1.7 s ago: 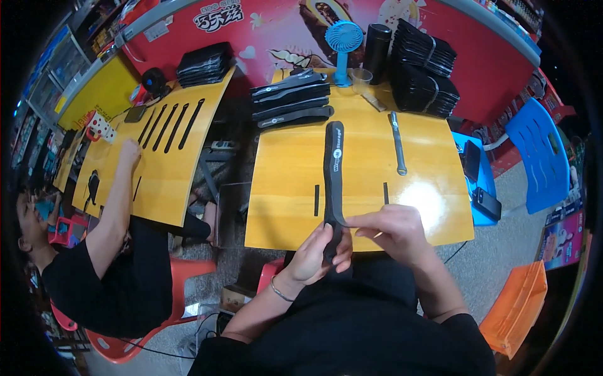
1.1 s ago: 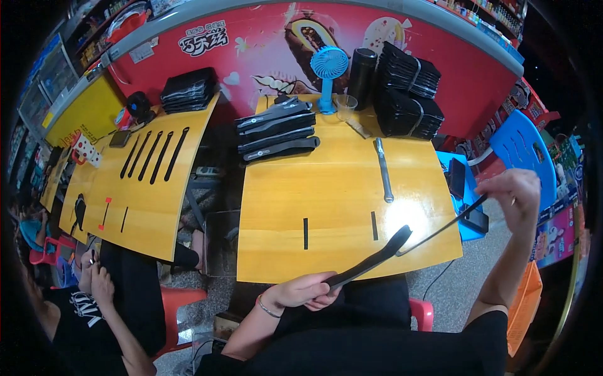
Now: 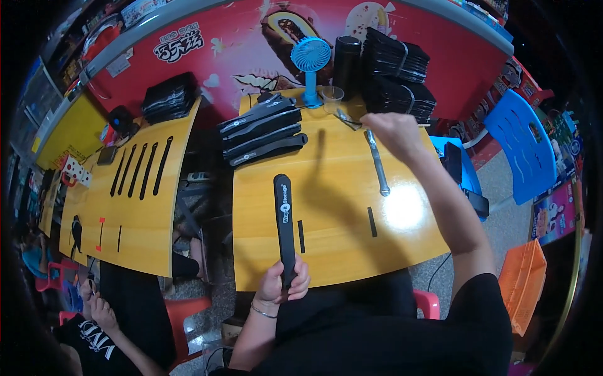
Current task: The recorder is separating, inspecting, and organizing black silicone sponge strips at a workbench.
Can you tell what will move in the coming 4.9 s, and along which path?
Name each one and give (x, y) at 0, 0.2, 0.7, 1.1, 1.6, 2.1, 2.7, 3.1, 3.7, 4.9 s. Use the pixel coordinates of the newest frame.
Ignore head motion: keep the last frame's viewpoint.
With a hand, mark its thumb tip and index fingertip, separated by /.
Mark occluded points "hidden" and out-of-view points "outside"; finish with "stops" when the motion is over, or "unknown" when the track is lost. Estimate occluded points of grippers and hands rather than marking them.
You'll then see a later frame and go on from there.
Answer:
bundle of black straps with white logo: (285, 230) (289, 231) (287, 228) (281, 229) (284, 229) (279, 234) (267, 244) (264, 253) (267, 247) (289, 236)
black strap with white logo: (352, 123) (344, 151) (349, 157) (357, 157) (360, 161) stops
left hand: (280, 257)/(299, 268) (283, 256)/(300, 268) (284, 254)/(300, 264) (284, 252)/(303, 257) (300, 253)/(313, 244) (313, 255)/(312, 236) (315, 258)/(303, 239) (320, 260)/(302, 245) (323, 260)/(308, 242) (331, 271)/(332, 250)
right hand: (374, 125)/(370, 121) (359, 170)/(359, 164) (356, 175)/(357, 161) (365, 175)/(366, 162) (380, 163)/(376, 151) (347, 262)/(338, 244) (333, 267)/(325, 250) (332, 264)/(324, 249) (333, 255)/(325, 250) (340, 253)/(341, 252)

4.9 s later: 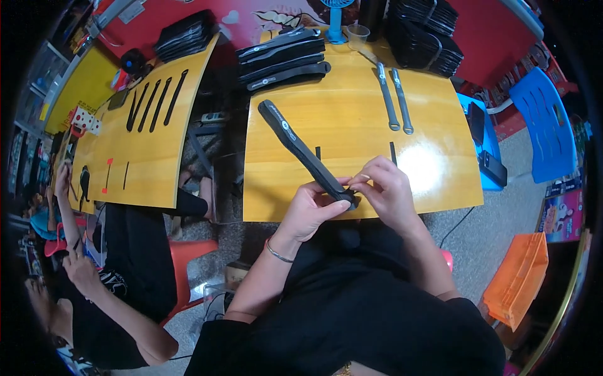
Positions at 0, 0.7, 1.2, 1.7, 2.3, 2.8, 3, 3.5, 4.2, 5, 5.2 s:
bundle of black straps with white logo: (306, 157) (323, 157) (377, 175) (337, 154) (301, 143) (298, 147) (298, 148) (293, 153) (284, 169) (277, 182) (279, 190)
black strap with white logo: hidden (347, 191) (407, 159) (486, 94) (361, 89) (371, 87) (372, 87) stops
left hand: (349, 202)/(351, 179) (337, 189)/(356, 191) (350, 192)/(361, 205) (322, 180)/(334, 194) (300, 168)/(317, 176) (298, 167)/(318, 169) (300, 166)/(319, 166) (318, 174)/(320, 157) (338, 186)/(324, 167) (339, 188)/(323, 171) (340, 189)/(324, 173)
right hand: (360, 182)/(362, 179) (363, 192)/(354, 183) (436, 137)/(428, 133) (519, 98)/(514, 90) (378, 117)/(379, 107) (378, 118)/(379, 106) (383, 119)/(383, 107) (395, 129)/(387, 120) (357, 199)/(351, 177) (355, 196)/(349, 178) (355, 194)/(350, 177)

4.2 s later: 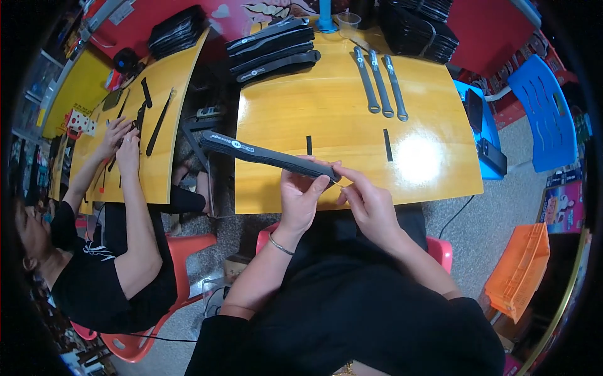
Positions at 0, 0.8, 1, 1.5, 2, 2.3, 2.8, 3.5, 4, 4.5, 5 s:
bundle of black straps with white logo: (273, 159) (267, 173) (269, 181) (268, 172) (289, 163) (280, 159) (290, 155) (357, 157) (336, 155) (289, 134) (287, 133)
black strap with white logo: hidden hidden hidden hidden hidden hidden (343, 177) (385, 158) (485, 63) (357, 32) (339, 70)
left hand: (329, 175)/(315, 156) (330, 177)/(313, 160) (332, 178)/(315, 162) (334, 179)/(320, 158) (338, 182)/(334, 159) (334, 181)/(331, 155) (346, 191)/(350, 178) (329, 184)/(347, 189) (317, 176)/(328, 191) (286, 157)/(304, 161) (286, 156)/(305, 158)
right hand: (350, 188)/(342, 166) (347, 185)/(340, 166) (348, 183)/(341, 166) (342, 181)/(337, 170) (353, 174)/(349, 169) (348, 185)/(345, 173) (361, 169)/(357, 164) (410, 137)/(399, 137) (523, 66)/(514, 60) (385, 19)/(384, 15) (354, 103)/(355, 95)

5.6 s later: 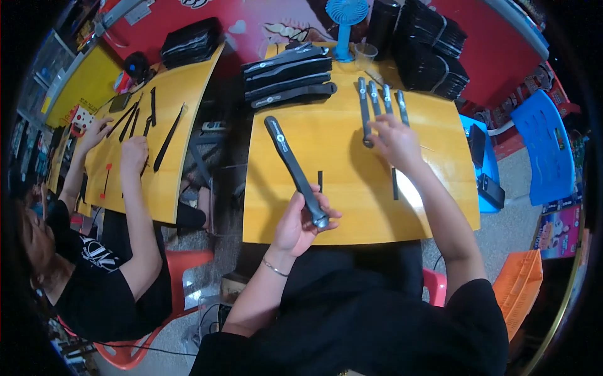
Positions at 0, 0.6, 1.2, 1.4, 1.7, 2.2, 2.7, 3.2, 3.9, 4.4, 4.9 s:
bundle of black straps with white logo: (296, 173) (291, 177) (278, 189) (278, 190) (281, 199) (277, 185) (286, 183) (300, 177) (288, 200) (344, 211) (346, 184)
black strap with white logo: hidden hidden hidden hidden hidden hidden hidden hidden hidden (373, 218) (359, 220)
left hand: (298, 191)/(320, 188) (331, 208)/(328, 188) (332, 209)/(323, 184) (331, 210)/(323, 186) (337, 211)/(328, 189) (339, 211)/(324, 185) (337, 213)/(332, 189) (342, 213)/(330, 191) (351, 221)/(332, 180) (361, 256)/(372, 244) (330, 210)/(351, 214)
right hand: (377, 135)/(373, 126) (361, 222)/(355, 198) (350, 224)/(345, 204) (350, 223)/(344, 204) (350, 220)/(346, 203) (349, 214)/(344, 202) (351, 217)/(348, 204) (349, 214)/(348, 208) (355, 216)/(354, 215) (398, 181)/(398, 174) (393, 204)/(391, 204)

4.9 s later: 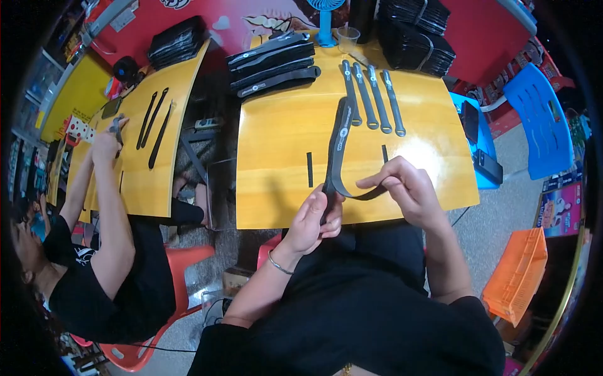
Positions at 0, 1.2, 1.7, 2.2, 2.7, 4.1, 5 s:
bundle of black straps with white logo: (334, 162) (299, 155) (292, 155) (277, 159) (286, 159) (268, 176) (272, 191)
black strap with white logo: (349, 195) (360, 26) (329, 69) (335, 82) stops
wooden toothpick: hidden (375, 13) (357, 64) (339, 111) (350, 190) hidden hidden
left hand: (320, 188)/(342, 192) (291, 178)/(307, 187) (287, 176)/(303, 183) (284, 175)/(302, 166) (322, 187)/(316, 162) (332, 194)/(313, 168) (329, 192)/(323, 173)
right hand: (384, 178)/(382, 178) (385, 10)/(387, 8) (347, 80)/(349, 77) (343, 110)/(345, 103) (360, 193)/(350, 177) (343, 200)/(336, 188) (342, 201)/(340, 186)

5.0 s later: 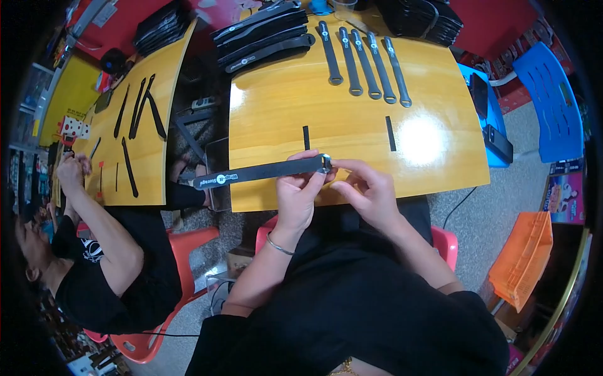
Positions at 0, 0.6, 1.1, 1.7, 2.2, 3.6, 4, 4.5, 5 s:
bundle of black straps with white logo: (264, 172) (272, 175) (343, 181) (347, 180) (316, 163) (240, 177) (259, 148) (268, 142) (259, 148)
black strap with white logo: hidden hidden (368, 190) (389, 201) (495, 84) (237, 115) (242, 105) (247, 126) (247, 126)
wooden toothpick: hidden hidden hidden hidden hidden hidden (258, 166) (293, 172) (335, 179)
left hand: (327, 170)/(319, 149) (342, 191)/(339, 153) (353, 219)/(362, 198) (357, 212)/(368, 205) (320, 175)/(328, 191) (274, 214)/(292, 160) (292, 200)/(304, 142) (319, 165)/(310, 140) (320, 167)/(306, 146)
right hand: (342, 180)/(339, 163) (350, 186)/(348, 180) (388, 166)/(388, 161) (420, 175)/(407, 179) (539, 78)/(533, 72) (274, 119)/(264, 114) (275, 160)/(270, 155) (366, 177)/(354, 152) (347, 186)/(336, 157)

